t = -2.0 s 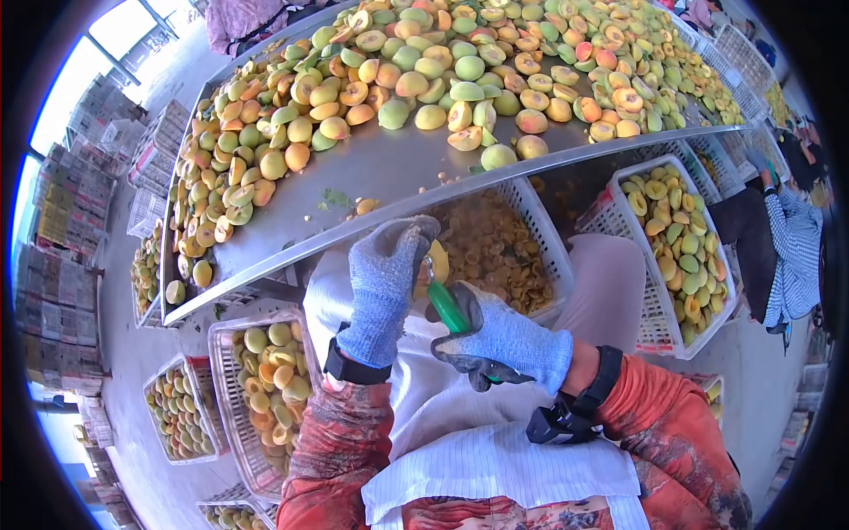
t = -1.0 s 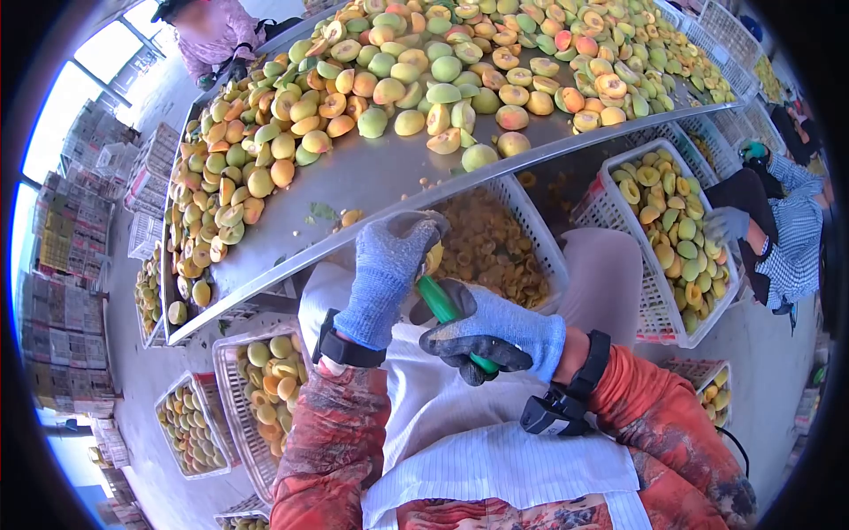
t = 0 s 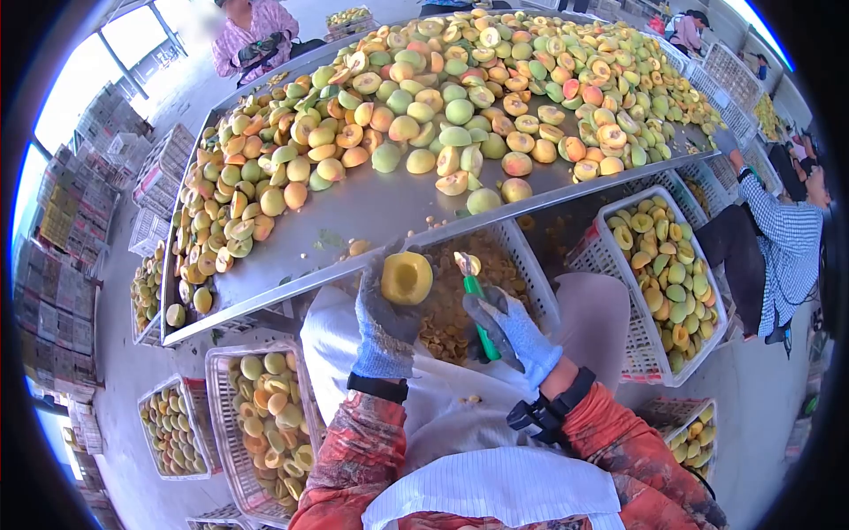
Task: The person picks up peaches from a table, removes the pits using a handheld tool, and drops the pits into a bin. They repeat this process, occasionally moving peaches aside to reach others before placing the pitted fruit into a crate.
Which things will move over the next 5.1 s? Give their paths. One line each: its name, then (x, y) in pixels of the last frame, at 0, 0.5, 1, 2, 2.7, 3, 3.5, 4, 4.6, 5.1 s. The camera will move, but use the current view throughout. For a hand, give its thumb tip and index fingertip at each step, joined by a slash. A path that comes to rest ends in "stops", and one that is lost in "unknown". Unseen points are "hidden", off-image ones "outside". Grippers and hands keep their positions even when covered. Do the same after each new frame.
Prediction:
green-handled pitting tool: (474, 289) (487, 291) (418, 331) (470, 280) (432, 78) (357, 68) (352, 109) (360, 138) (408, 92) (402, 105)
yellow peach half: (406, 278) (403, 322) (390, 312) hidden hidden hidden hidden hidden hidden hidden
left hand: (373, 259)/(392, 244) (391, 306)/(411, 291) (361, 293)/(384, 273) (239, 384)/(231, 374) (298, 109)/(277, 99) (303, 120)/(296, 103) (327, 148)/(323, 122) (312, 198)/(319, 173) (287, 190)/(281, 173) (257, 193)/(251, 181)
right hand: (470, 301)/(469, 304) (480, 315)/(488, 275) (427, 354)/(428, 324) (467, 303)/(469, 272) (433, 89)/(428, 71) (357, 76)/(359, 63) (351, 112)/(362, 111) (362, 144)/(373, 138) (408, 98)/(416, 89) (402, 117)/(404, 101)

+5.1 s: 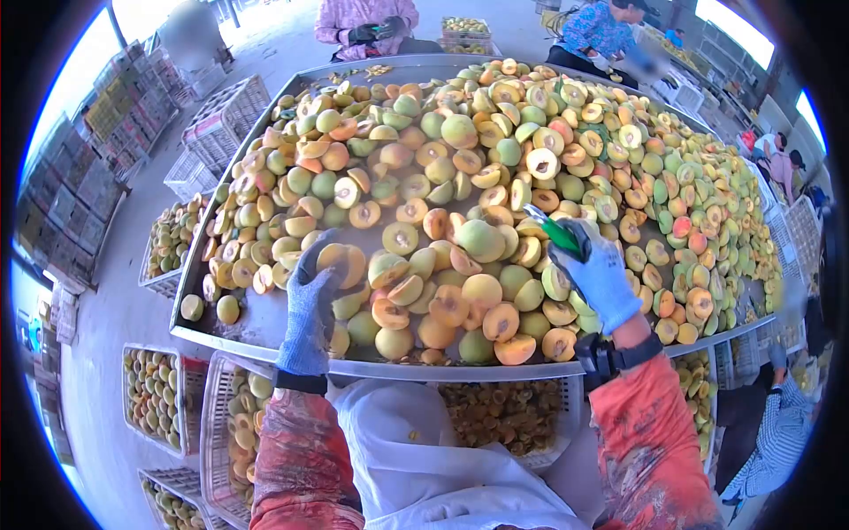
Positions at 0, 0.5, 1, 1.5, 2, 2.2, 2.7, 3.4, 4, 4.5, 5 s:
green-handled pitting tool: (557, 233) (547, 429) (573, 480) (506, 499) (442, 496) (446, 491) (503, 492) (481, 489) (460, 484) (471, 508) (487, 497)
orange peach half: (341, 265) (418, 402) (456, 481) (415, 507) (388, 478) (414, 480) (453, 476) (458, 487) (444, 480) (460, 470) (475, 459)
left hand: (339, 267)/(332, 236) (410, 399)/(421, 367) (457, 486)/(472, 460) (405, 508)/(420, 480) (350, 466)/(394, 445) (417, 479)/(418, 440) (465, 478)/(455, 445) (460, 480)/(466, 460) (425, 464)/(439, 448) (447, 472)/(449, 454) (473, 434)/(482, 431)
right hand: (552, 252)/(560, 227) (543, 452)/(542, 419) (572, 495)/(560, 477) (502, 516)/(500, 498) (444, 512)/(447, 485) (449, 510)/(461, 483) (514, 502)/(498, 482) (495, 499)/(496, 477) (478, 498)/(470, 474) outside/(460, 503) (476, 518)/(479, 492)

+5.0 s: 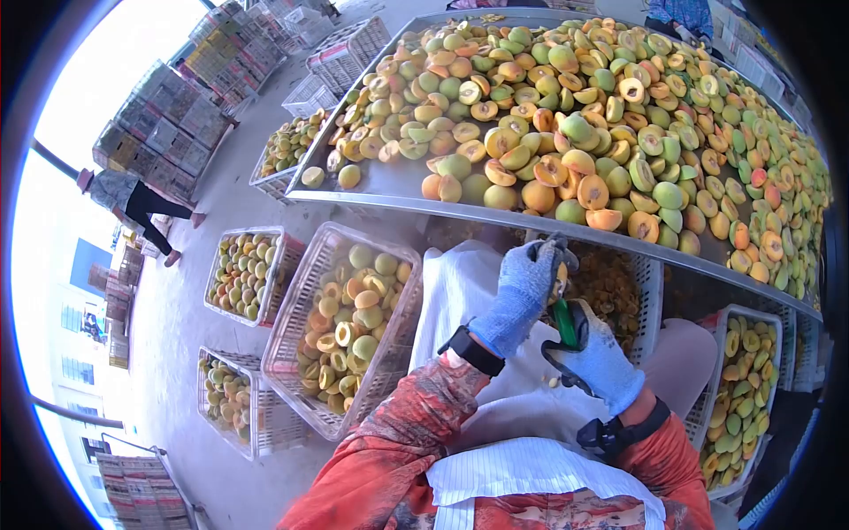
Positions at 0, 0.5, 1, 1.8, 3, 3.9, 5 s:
green-handled pitting tool: (565, 321) (578, 328) (648, 298) (600, 303) (567, 280) (495, 322) (502, 315)
orange peach half: (560, 278) (579, 288) (559, 244) hidden hidden hidden hidden
orange peach half: hidden hidden hidden hidden (493, 242) (479, 293) (494, 280)
left hand: (561, 241)/(569, 249) (589, 255)/(585, 271) (546, 210)/(571, 213) (482, 216)/(482, 211) (492, 226)/(506, 218) (465, 266)/(475, 259) (479, 260)/(488, 249)
right hand: (550, 348)/(558, 315) (565, 365)/(560, 330) (640, 313)/(651, 291) (591, 320)/(597, 302) (562, 301)/(573, 263) (481, 344)/(501, 314) (488, 337)/(489, 333)

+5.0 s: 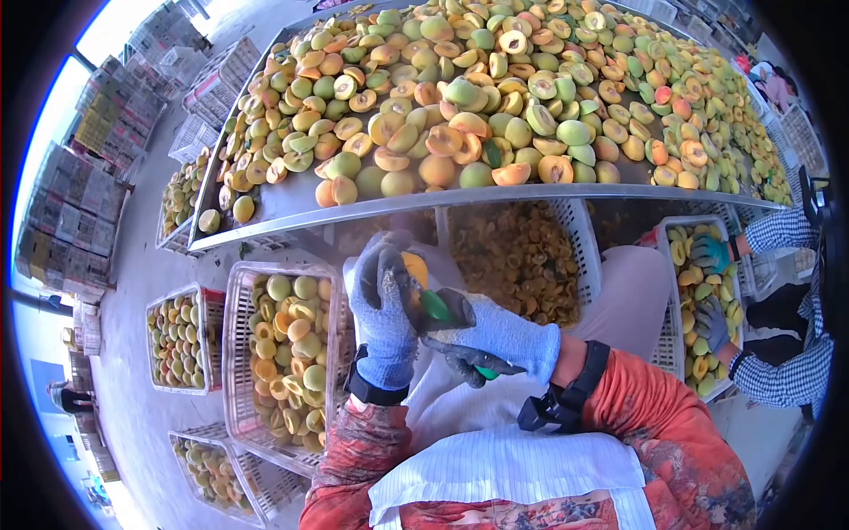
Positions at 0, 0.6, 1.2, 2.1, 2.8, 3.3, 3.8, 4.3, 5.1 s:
green-handled pitting tool: (435, 306) (469, 289) (493, 291) (590, 240) (551, 249) (565, 233) (544, 218) (483, 273) (466, 276)
orange peach half: (414, 272) (446, 261) (479, 251) (303, 274) hidden hidden hidden hidden hidden
orange peach half: (511, 174) (511, 174) (511, 174) (511, 174) (520, 170) (507, 170) (498, 208) (451, 264) (436, 259)
left hand: (391, 256)/(397, 241) (440, 233)/(426, 218) (471, 221)/(476, 214) (301, 256)/(302, 242) (528, 178)/(519, 149) (510, 186)/(506, 159) (502, 212)/(487, 188) (444, 238)/(453, 223) (427, 244)/(429, 222)
right hand: (428, 335)/(428, 329) (457, 312)/(461, 286) (496, 332)/(468, 320) (586, 268)/(566, 253) (546, 263)/(556, 253) (556, 247)/(565, 237) (538, 221)/(520, 220) (479, 297)/(494, 262) (463, 307)/(474, 278)

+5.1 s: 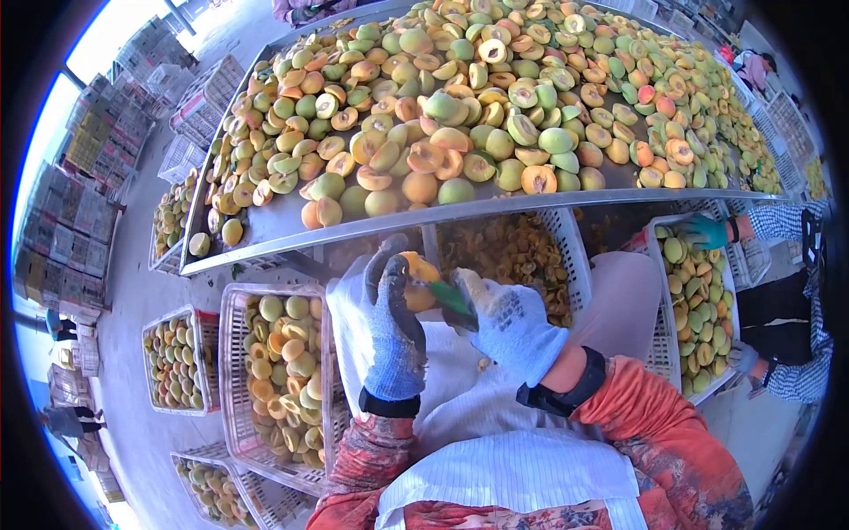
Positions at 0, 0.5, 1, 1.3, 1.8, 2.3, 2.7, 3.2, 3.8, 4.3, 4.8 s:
green-handled pitting tool: (450, 295) (451, 321) (514, 284) (532, 281) (541, 281) (483, 276) (458, 281) (456, 310) (543, 256) (534, 268) (486, 247)
orange peach half: (418, 281) (433, 288) (422, 261) hidden hidden hidden hidden hidden hidden hidden hidden
orange peach half: hidden hidden hidden hidden hidden (385, 236) (425, 274) (437, 276) (388, 260) hidden hidden
yellow-orange peach half: (329, 212) (329, 212) (329, 212) (329, 212) (329, 212) (329, 212) (329, 212) (329, 212) (329, 212) (328, 204) (449, 246)
peach pit with flesh: hidden hidden (488, 247) (514, 262) hidden hidden hidden hidden hidden hidden hidden
left hand: (408, 268)/(409, 244) (421, 268)/(427, 255) (396, 243)/(414, 225) (282, 341)/(269, 328) (386, 183)/(362, 161) (373, 217)/(392, 206) (411, 246)/(431, 244) (418, 244)/(430, 241) (361, 221)/(386, 226) (344, 213)/(323, 210) (441, 259)/(431, 203)
right hand: (449, 326)/(458, 296) (450, 358)/(450, 337) (518, 329)/(488, 303) (531, 301)/(543, 283) (544, 294)/(554, 281) (486, 294)/(492, 265) (488, 297)/(472, 258) (453, 350)/(456, 334) (546, 294)/(519, 282) (529, 284)/(537, 258) (466, 259)/(462, 263)

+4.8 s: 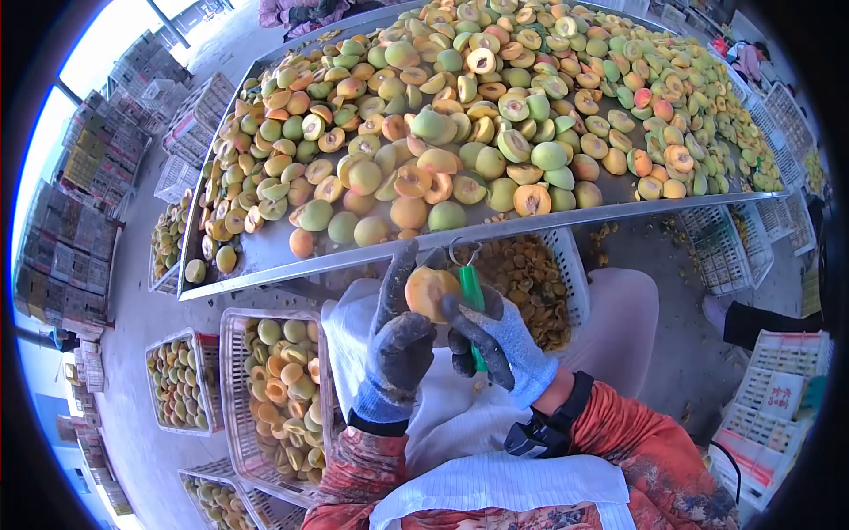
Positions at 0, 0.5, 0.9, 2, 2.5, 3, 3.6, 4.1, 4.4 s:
green-handled pitting tool: (471, 289) (448, 335) (443, 358) (531, 302) (523, 297) (475, 292) (437, 349) (453, 356) (487, 345)
yellow-orange peach half: (431, 293) (407, 344) (412, 353) hidden hidden hidden hidden hidden hidden
yellow-orange peach half: (371, 232) (371, 232) (371, 232) (371, 232) (373, 237) (376, 245) (408, 318) (436, 320) (466, 303)
left hand: (419, 313)/(412, 246) (418, 318)/(423, 298) (417, 328)/(418, 313) (318, 342)/(317, 330) (394, 228)/(369, 218) (337, 222)/(383, 212) (379, 296)/(391, 278) (427, 285)/(434, 286) (456, 267)/(471, 271)
right hand: (449, 304)/(447, 304) (473, 347)/(463, 317) (459, 380)/(455, 351) (529, 320)/(543, 299) (517, 315)/(530, 297) (482, 310)/(490, 279) (442, 371)/(440, 338) (450, 396)/(438, 379) (487, 380)/(464, 367)

